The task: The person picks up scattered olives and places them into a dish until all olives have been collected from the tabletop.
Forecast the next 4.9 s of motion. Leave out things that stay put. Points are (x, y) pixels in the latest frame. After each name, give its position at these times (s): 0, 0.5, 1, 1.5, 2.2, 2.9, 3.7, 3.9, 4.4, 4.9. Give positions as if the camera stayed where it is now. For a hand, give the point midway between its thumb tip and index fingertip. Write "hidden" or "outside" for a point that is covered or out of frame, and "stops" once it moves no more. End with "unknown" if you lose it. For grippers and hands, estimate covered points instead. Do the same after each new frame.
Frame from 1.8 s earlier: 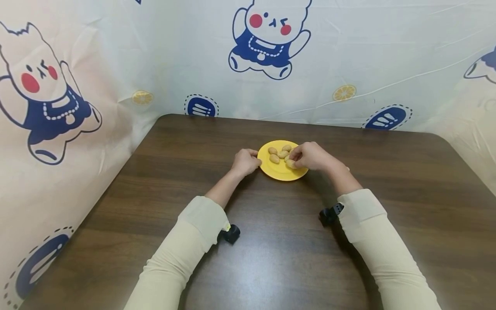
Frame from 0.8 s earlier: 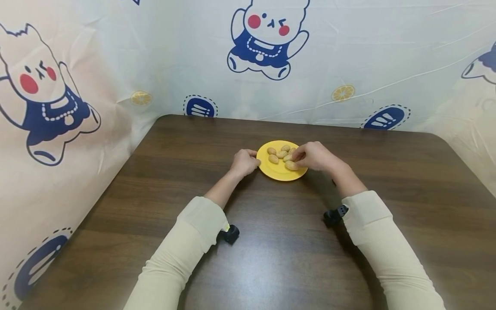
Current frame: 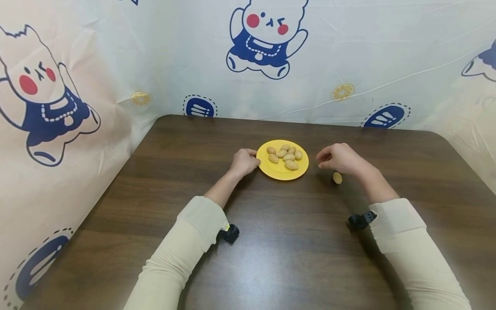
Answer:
yellow-green olive: hidden (341, 170) (342, 167) (341, 168) (342, 167) (339, 165) (330, 164) (327, 163) (317, 161) (307, 161)
right hand: (312, 163) (326, 163) (334, 165) (334, 166) (335, 167) (333, 166) (324, 164) (321, 163) (310, 161) (300, 160)

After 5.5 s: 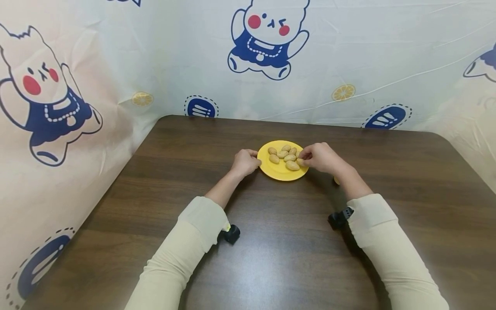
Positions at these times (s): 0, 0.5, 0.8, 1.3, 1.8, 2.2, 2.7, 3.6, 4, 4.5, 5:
right hand: (293, 161) (292, 162) (291, 162) (295, 163) (301, 164) (310, 167) (325, 171) (333, 179) (332, 179) stops

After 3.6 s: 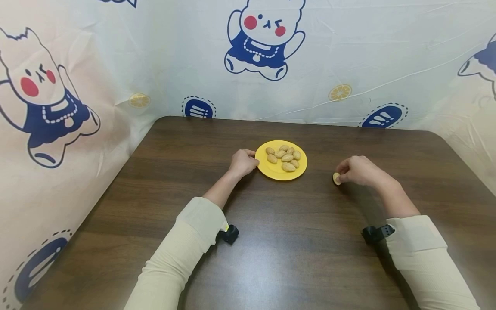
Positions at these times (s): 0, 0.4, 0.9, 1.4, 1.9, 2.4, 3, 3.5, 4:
yellow-green olive: (337, 178) (336, 176) (335, 176) (332, 175) (322, 173) (309, 172) (290, 172) (272, 168) (270, 166)
right hand: (330, 178) (329, 178) (329, 178) (326, 176) (315, 174) (302, 172) (283, 171) (266, 169) (263, 167)

